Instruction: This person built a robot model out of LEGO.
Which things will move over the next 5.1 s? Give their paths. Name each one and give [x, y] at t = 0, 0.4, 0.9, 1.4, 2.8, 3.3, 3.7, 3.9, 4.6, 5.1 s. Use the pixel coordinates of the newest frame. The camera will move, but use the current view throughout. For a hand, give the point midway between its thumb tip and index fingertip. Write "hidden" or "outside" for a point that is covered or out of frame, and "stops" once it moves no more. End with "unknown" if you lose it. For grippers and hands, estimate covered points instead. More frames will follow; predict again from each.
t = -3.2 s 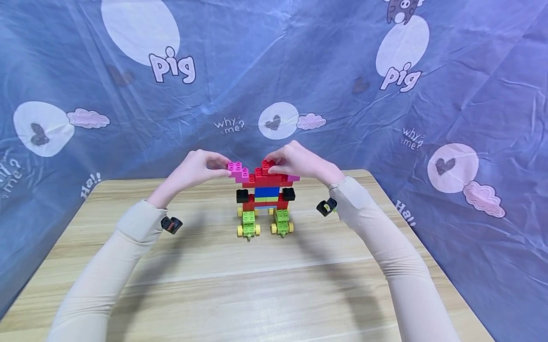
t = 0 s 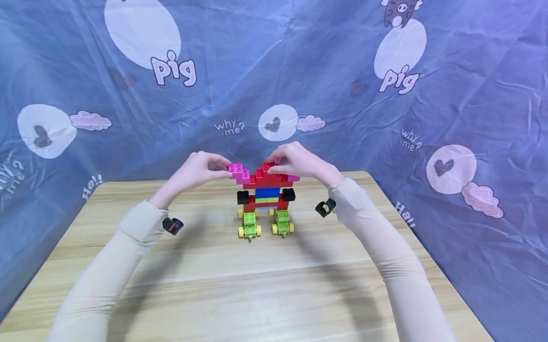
right hand: [272, 169] [272, 170] [272, 169] [277, 165] [341, 185] [342, 199] [342, 203] stops

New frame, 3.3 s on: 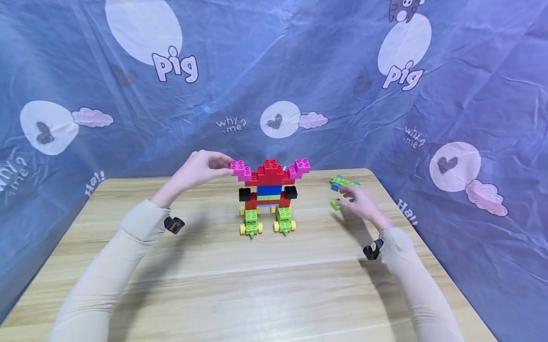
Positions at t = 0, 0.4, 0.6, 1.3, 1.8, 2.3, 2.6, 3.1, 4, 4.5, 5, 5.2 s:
small lime green square brick: [336, 204] [337, 203] [337, 203] [338, 203] [338, 202] [336, 195] [334, 186] [328, 170] [301, 152] [281, 157] [271, 159] [271, 159]
right hand: [344, 196] [344, 201] [344, 202] [343, 204] [344, 203] [345, 196] [342, 187] [336, 170] [308, 152] [289, 156] [277, 158] [276, 158]

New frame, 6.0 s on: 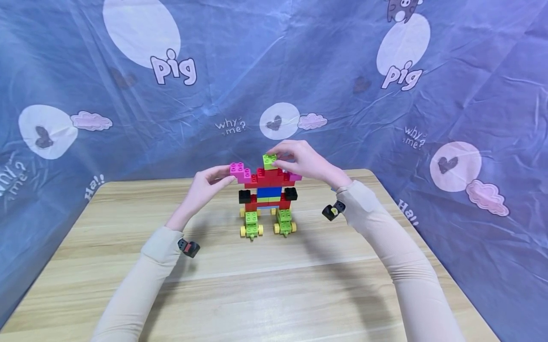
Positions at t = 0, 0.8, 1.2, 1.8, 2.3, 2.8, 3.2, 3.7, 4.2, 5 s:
right hand: [274, 160] [275, 161] [275, 161] [274, 161] [275, 161] [277, 160] [276, 161] [277, 162] [280, 159] [328, 145]

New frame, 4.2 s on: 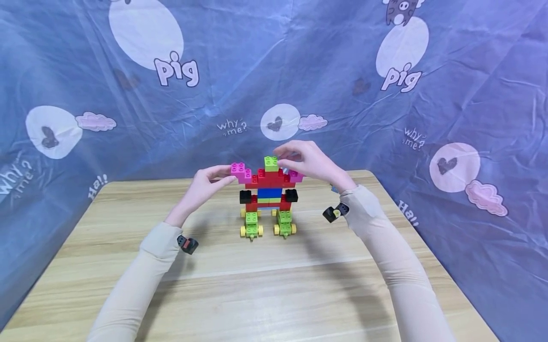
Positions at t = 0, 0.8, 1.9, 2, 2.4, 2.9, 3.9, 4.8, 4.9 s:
green car base with blue wheels: hidden [346, 187] [346, 187] [346, 187] [345, 187] [344, 187] [344, 185] [329, 156] [328, 154]
right hand: [281, 159] [328, 145] [351, 172] [352, 175] [351, 181] [350, 184] [350, 183] [336, 154] [334, 151]

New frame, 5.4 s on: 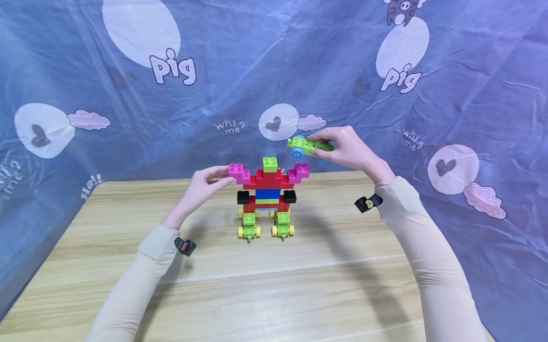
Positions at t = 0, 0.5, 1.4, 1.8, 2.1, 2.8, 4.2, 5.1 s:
green car base with blue wheels: [311, 147] [287, 147] [271, 158] stops
right hand: [316, 147] [290, 147] [273, 157] [271, 157] [270, 157] [271, 158] stops

